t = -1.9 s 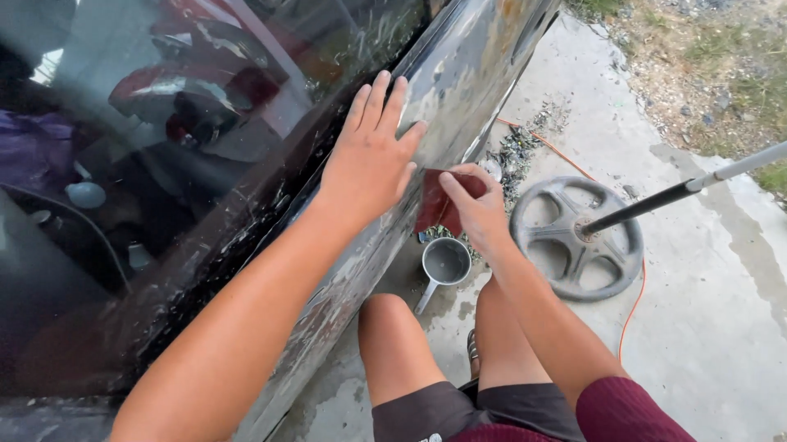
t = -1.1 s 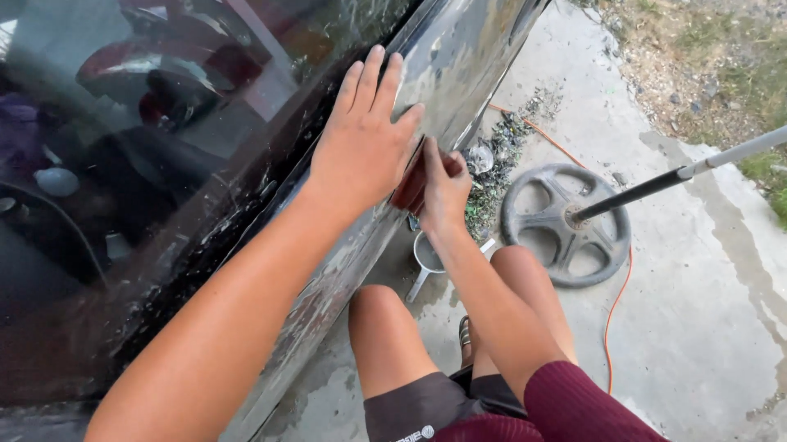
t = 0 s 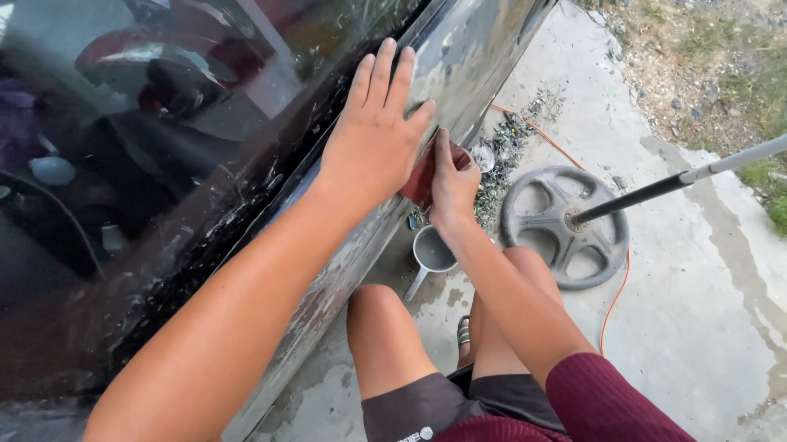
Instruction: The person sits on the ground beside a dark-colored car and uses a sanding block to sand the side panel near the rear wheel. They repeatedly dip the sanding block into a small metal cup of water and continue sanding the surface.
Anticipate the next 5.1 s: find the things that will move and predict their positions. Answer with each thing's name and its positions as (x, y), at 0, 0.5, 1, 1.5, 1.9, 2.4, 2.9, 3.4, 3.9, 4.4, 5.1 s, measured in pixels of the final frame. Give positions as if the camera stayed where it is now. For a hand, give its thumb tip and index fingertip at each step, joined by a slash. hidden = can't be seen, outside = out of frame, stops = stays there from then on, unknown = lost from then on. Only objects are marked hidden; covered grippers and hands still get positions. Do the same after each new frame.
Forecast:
reddish-brown sandpaper sheet: (424, 176) (421, 178) (421, 182) (415, 190) (412, 198) (419, 196) (422, 185) (493, 153) (483, 251) (487, 259) (437, 218)
left hand: (419, 141)/(427, 113) (416, 139)/(426, 115) (417, 144)/(429, 114) (417, 147)/(428, 114) (416, 148)/(430, 112) (417, 145)/(429, 112) (417, 145)/(430, 112) (416, 153)/(430, 111) (431, 216)/(443, 159) (428, 193)/(445, 131) (424, 187)/(436, 128)
right hand: (440, 140)/(436, 165) (436, 143)/(433, 165) (433, 148)/(435, 173) (432, 150)/(430, 174) (434, 152)/(431, 179) (439, 150)/(436, 181) (441, 148)/(435, 172) (510, 129)/(501, 135) (492, 229)/(487, 233) (493, 242)/(500, 230) (432, 191)/(468, 141)

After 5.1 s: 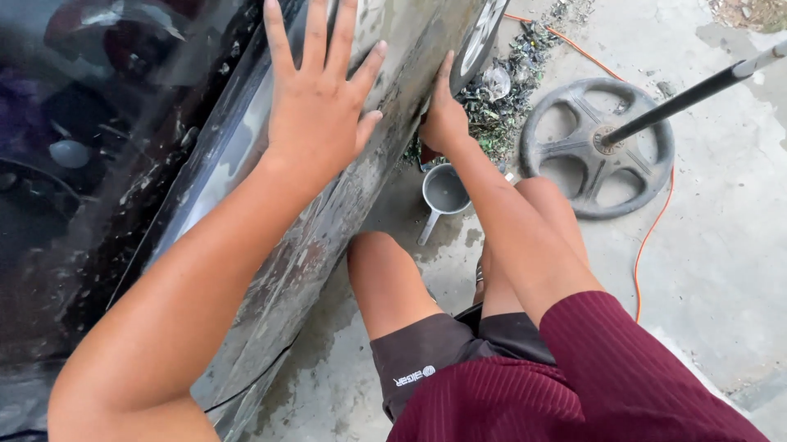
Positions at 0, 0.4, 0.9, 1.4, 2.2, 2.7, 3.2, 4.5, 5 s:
reddish-brown sandpaper sheet: (428, 151) (406, 196) (412, 160) (418, 129) (438, 185) (476, 146) (390, 74) hidden hidden
left hand: (383, 115)/(387, 40) (379, 113)/(387, 37) (380, 114)/(387, 38) (380, 112)/(389, 39) (390, 188)/(393, 130) (365, 69)/outside (358, 53)/outside (366, 23)/outside (365, 26)/outside
right hand: (421, 120)/(453, 54) (403, 176)/(420, 119) (409, 138)/(440, 87) (417, 95)/(440, 20) (442, 177)/(449, 154) (490, 140)/(490, 126) (401, 29)/(418, 41) outside/(415, 18) (393, 11)/(381, 46)

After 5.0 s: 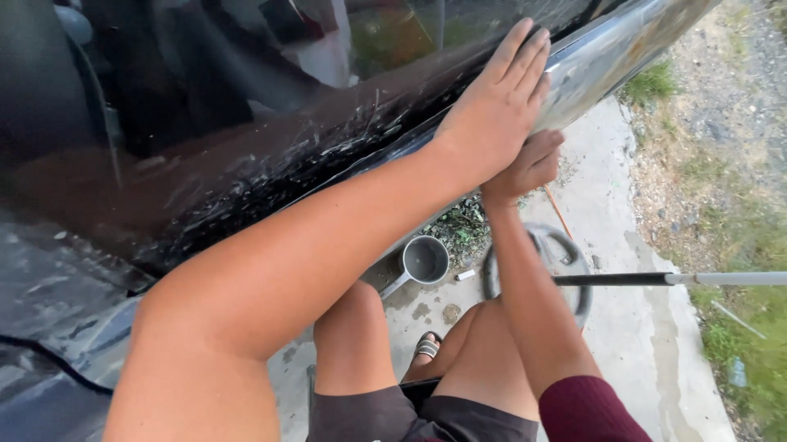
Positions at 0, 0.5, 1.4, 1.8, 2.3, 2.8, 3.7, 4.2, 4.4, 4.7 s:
reddish-brown sandpaper sheet: hidden hidden (548, 152) (493, 285) (466, 312) (466, 313) (475, 310) (486, 297) (570, 236) hidden
left hand: (535, 131)/(553, 77) (532, 127)/(556, 74) (508, 135)/(554, 89) (517, 160)/(569, 76) (500, 173)/(572, 70) (530, 151)/(569, 72) (506, 150)/(562, 75) (547, 115)/(579, 76) (545, 121)/(566, 85) (540, 109)/(588, 68)
right hand: (562, 134)/(525, 147) (591, 118)/(563, 110) (629, 133)/(600, 126) (508, 238)/(505, 260) (470, 268)/(470, 289) (477, 279)/(467, 290) (501, 289)/(464, 284) (486, 280)/(495, 286) (626, 231)/(585, 218) (602, 161)/(587, 133)

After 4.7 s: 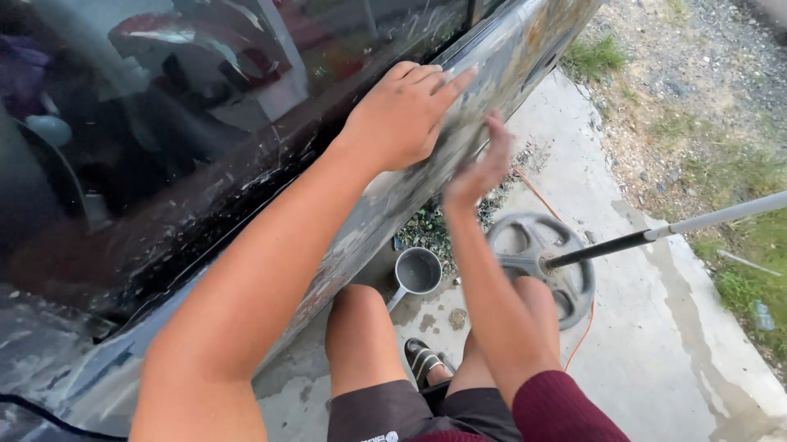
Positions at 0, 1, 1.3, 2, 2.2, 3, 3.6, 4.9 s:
reddish-brown sandpaper sheet: hidden hidden hidden hidden hidden hidden (379, 212) (444, 154)
left hand: (444, 115)/(472, 73) (473, 114)/(490, 51) (460, 118)/(489, 60) (464, 121)/(481, 52) (468, 120)/(483, 51) (470, 113)/(476, 56) (463, 113)/(479, 46) (455, 109)/(465, 70)
right hand: (512, 147)/(496, 125) (441, 140)/(465, 113) (447, 123)/(472, 97) (455, 131)/(484, 112) (424, 155)/(459, 134) (467, 126)/(494, 103) (397, 187)/(423, 147) (405, 187)/(442, 157)

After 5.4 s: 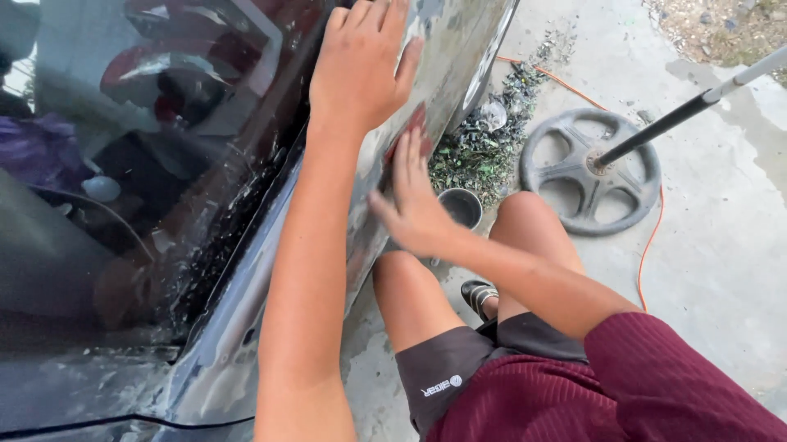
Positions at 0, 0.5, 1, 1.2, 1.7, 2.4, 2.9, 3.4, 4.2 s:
reddish-brown sandpaper sheet: (407, 135) (438, 79) (405, 141) (430, 94) (425, 116) (440, 75) (429, 95) (418, 111) (432, 105)
left hand: (419, 41)/outside (420, 39)/outside (398, 89)/(415, 23) (398, 88)/(417, 24) (402, 88)/(423, 23) (404, 83)/(426, 16) (405, 83)/(428, 17) (405, 84)/(428, 15) (400, 63)/(425, 4)
right hand: (379, 168)/(415, 119) (400, 111)/(437, 81) (386, 174)/(411, 125) (404, 137)/(432, 97) (402, 157)/(420, 116) (404, 130)/(430, 88) (393, 156)/(424, 102) (396, 162)/(415, 112) (397, 140)/(427, 98)

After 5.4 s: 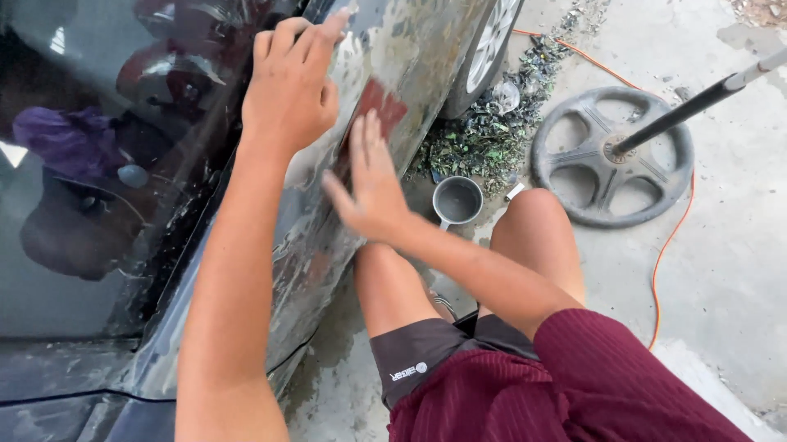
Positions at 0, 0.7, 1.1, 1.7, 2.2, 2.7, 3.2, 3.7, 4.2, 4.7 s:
reddish-brown sandpaper sheet: (375, 117) (362, 156) (385, 107) (416, 69) (416, 69) (379, 114) (363, 128) (348, 177) (374, 100) (308, 211)
left hand: (321, 77)/(345, 27) (343, 97)/(352, 24) (343, 103)/(352, 24) (347, 93)/(343, 31) (392, 116)/(413, 75) (398, 167)/(390, 120) (394, 178)/(376, 128) (379, 219)/(358, 170) (403, 154)/(388, 98) (344, 243)/(323, 203)
right hand: (329, 182)/(361, 127) (335, 194)/(353, 142) (350, 162)/(371, 114) (435, 100)/(437, 86) (457, 212)/(446, 213) (449, 210)/(437, 214) (451, 212)/(431, 218) (485, 189)/(461, 196) (463, 191)/(442, 198) (490, 180)/(458, 187)

